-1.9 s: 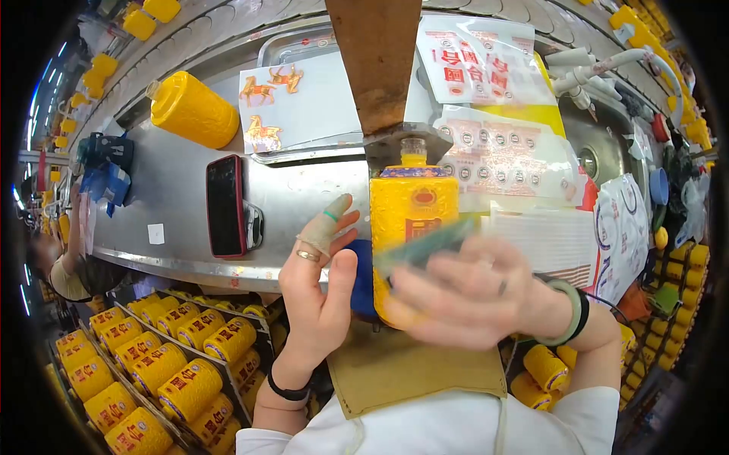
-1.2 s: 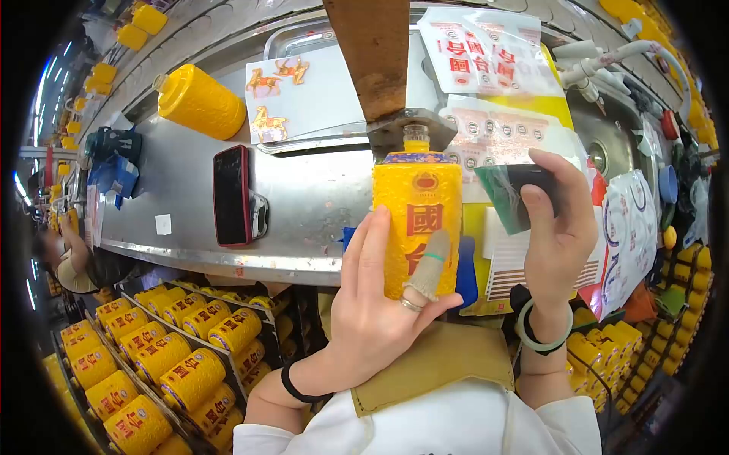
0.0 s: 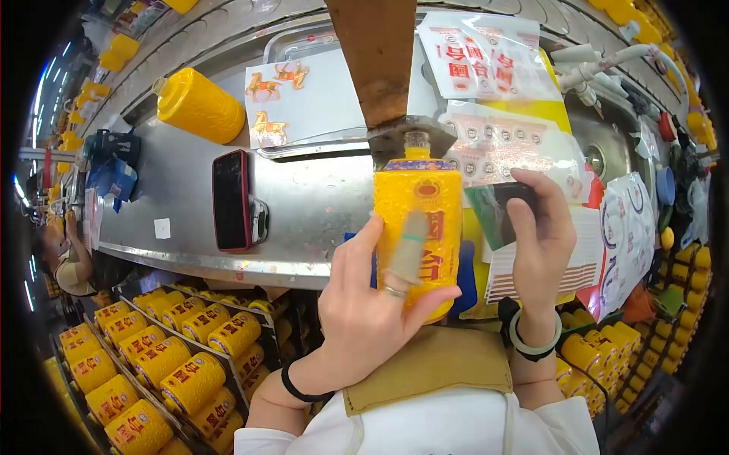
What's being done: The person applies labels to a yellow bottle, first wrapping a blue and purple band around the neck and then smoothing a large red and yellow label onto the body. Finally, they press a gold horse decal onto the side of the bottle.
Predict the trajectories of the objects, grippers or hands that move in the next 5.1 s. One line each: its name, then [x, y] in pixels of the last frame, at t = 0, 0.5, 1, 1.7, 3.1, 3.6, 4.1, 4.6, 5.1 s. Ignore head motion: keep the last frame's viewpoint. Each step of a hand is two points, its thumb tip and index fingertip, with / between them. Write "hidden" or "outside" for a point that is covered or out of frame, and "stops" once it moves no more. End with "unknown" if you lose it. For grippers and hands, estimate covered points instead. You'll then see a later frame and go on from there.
yellow bottle with red characters: [417, 233] [417, 233] [416, 242] [422, 251] [423, 245] stops
green and black squeegee: [500, 212] [504, 204] [411, 135] [497, 244] [487, 256] [487, 259] [482, 258] [483, 259] [485, 266]
left hand: [442, 286]/[419, 223] [449, 270]/[423, 201] [359, 258]/[352, 217] [432, 362]/[375, 247] [429, 280]/[389, 196] [441, 261]/[385, 179] [437, 260]/[387, 177] [441, 261]/[393, 177] [445, 260]/[396, 180]
right hand: [511, 201]/[514, 175] [520, 196]/[520, 162] [469, 162]/[447, 136] [500, 248]/[513, 216] [446, 271]/[459, 231] [478, 254]/[492, 230] [474, 253]/[488, 227] [472, 256]/[486, 230] [475, 264]/[485, 238]

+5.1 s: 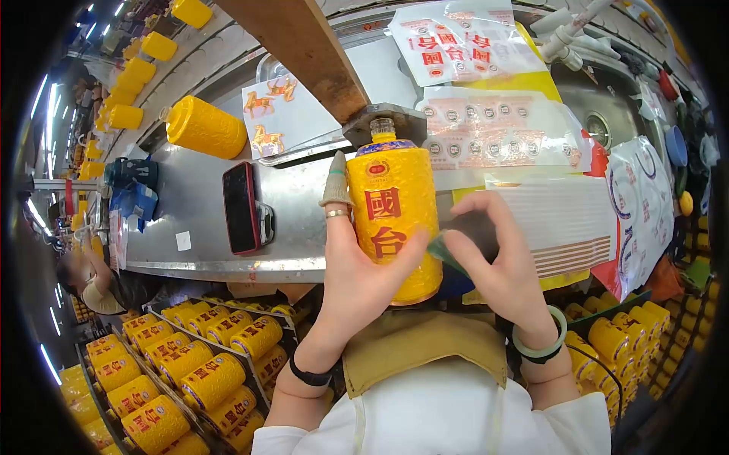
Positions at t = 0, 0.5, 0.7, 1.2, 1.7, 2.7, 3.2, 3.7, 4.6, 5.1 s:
green and black squeegee: [465, 240] [447, 219] [447, 200] [459, 209] [467, 208] [467, 202] [414, 205] [384, 114] [477, 185] [460, 207]
left hand: [419, 236]/[365, 166] [420, 250]/[370, 184] [418, 252]/[369, 186] [421, 250]/[374, 200] [408, 236]/[354, 172] [356, 203]/[351, 166] [427, 313]/[348, 214] [416, 289]/[345, 210] [421, 297]/[418, 256] [400, 245]/[344, 177]
right hand: [453, 238]/[462, 212] [457, 222]/[452, 202] [462, 202]/[453, 185] [414, 225]/[434, 190] [427, 212]/[439, 191] [470, 211]/[463, 164] [452, 212]/[426, 191] [415, 123]/[389, 91] [483, 191]/[486, 156] [411, 220]/[432, 183]

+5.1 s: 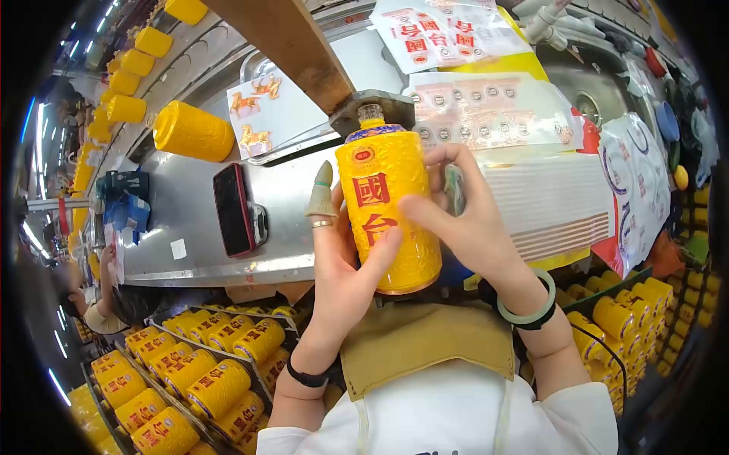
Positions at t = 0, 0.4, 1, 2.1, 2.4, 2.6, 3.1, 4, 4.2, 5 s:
green and black squeegee: [454, 189] [461, 194] [459, 221] [432, 208] [473, 243] [485, 227] [478, 198] [451, 186] stops
left hand: [395, 231]/[333, 167] [396, 215]/[335, 153] [400, 206]/[354, 146] [309, 218]/[313, 168] [432, 316]/[409, 224] [428, 300]/[416, 233] [417, 271]/[417, 235] [405, 238]/[365, 178] [409, 234]/[358, 175] [386, 217]/[338, 161]
right hand: [405, 205]/[424, 167] [416, 202]/[427, 170] [412, 240]/[429, 190] [455, 240]/[430, 230] [483, 243]/[481, 233] [492, 229]/[499, 213] [490, 201]/[489, 175] [402, 205]/[422, 167] stops

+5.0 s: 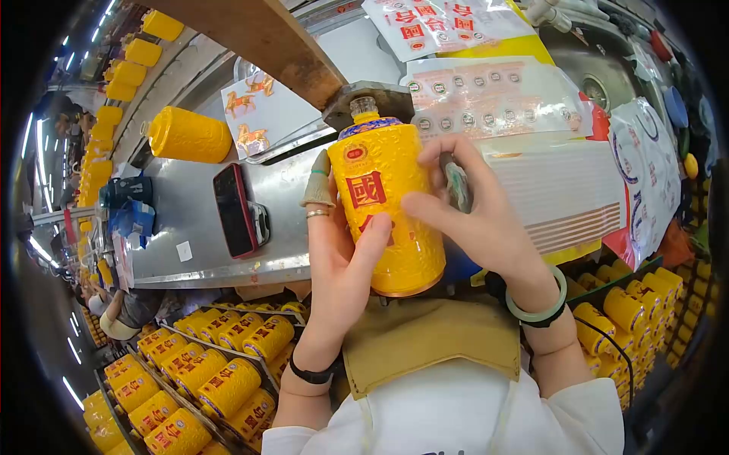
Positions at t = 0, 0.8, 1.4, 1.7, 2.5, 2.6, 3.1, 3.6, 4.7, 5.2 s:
green and black squeegee: [457, 187] [461, 182] [461, 183] [421, 204] [431, 265] [417, 231] [493, 157] [526, 212] hidden hidden
small clear decal with round emblem: hidden hidden hidden hidden hidden hidden hidden hidden [545, 72] [562, 59]
left hand: [384, 217]/[332, 159] [401, 207]/[339, 145] [397, 207]/[328, 142] [356, 205]/[324, 153] [315, 243]/[317, 179] [325, 244]/[321, 181] [421, 287]/[345, 195] [422, 278]/[340, 202] [412, 272]/[346, 204] [409, 271]/[344, 204]
right hand: [406, 205]/[422, 165] [418, 195]/[427, 168] [417, 205]/[427, 170] [444, 195]/[408, 163] [462, 276]/[445, 269] [450, 232]/[432, 221] [508, 157]/[501, 132] [513, 211]/[507, 187] [558, 76]/[564, 68] [571, 69]/[579, 64]

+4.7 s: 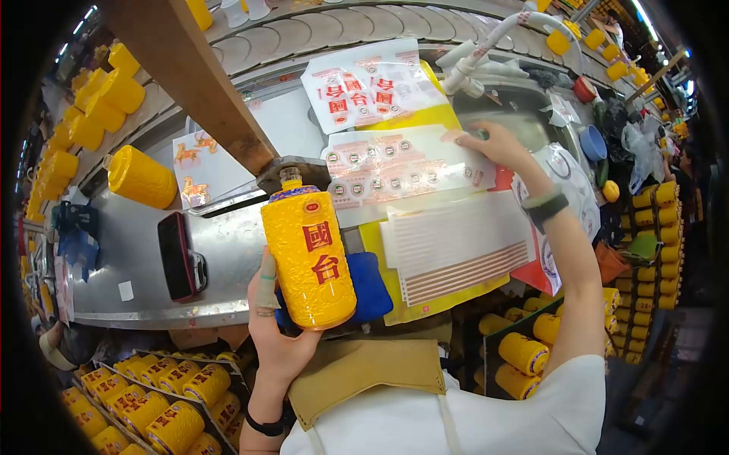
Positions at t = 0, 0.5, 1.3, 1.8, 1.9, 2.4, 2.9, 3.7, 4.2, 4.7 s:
green and black squeegee: hidden hidden [342, 339] [354, 291] [356, 297] [328, 323] [366, 276] stops
small clear decal with round emblem: [453, 136] [475, 121] [414, 191] [313, 303] [312, 303] [315, 299] stops
left hand: [329, 311]/[273, 254] [326, 311]/[271, 254] [333, 331]/[269, 256] [296, 313]/[249, 253] [292, 313]/[244, 253] [324, 320]/[263, 255] [316, 317]/[269, 248] [325, 321]/[267, 252] [325, 320]/[268, 254] unknown
right hand: [465, 139]/[472, 131] [483, 129]/[491, 123] [336, 316]/[305, 306] [345, 293]/[326, 275] [340, 297]/[335, 286] [329, 309]/[313, 301] [323, 288]/[345, 273] [321, 289]/[344, 271] [328, 278]/[346, 267] [322, 292]/[345, 270]

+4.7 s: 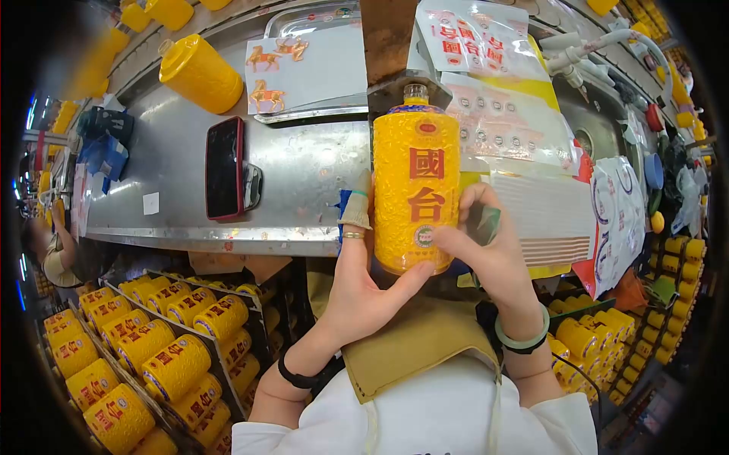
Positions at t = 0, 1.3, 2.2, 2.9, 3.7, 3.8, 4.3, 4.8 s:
green and black squeegee: [486, 224] [485, 225] [463, 201] [465, 280] [479, 278] [480, 276] [473, 281] [464, 286]
small clear decal with round emblem: [425, 237] [425, 237] [424, 236] [423, 235] [455, 232] stops
right hand: [433, 233]/[457, 214] [432, 234]/[455, 213] [482, 210]/[471, 183] [472, 269]/[477, 247] [487, 271]/[492, 252] [491, 266]/[494, 246] [483, 270]/[486, 251] [470, 275]/[477, 256]

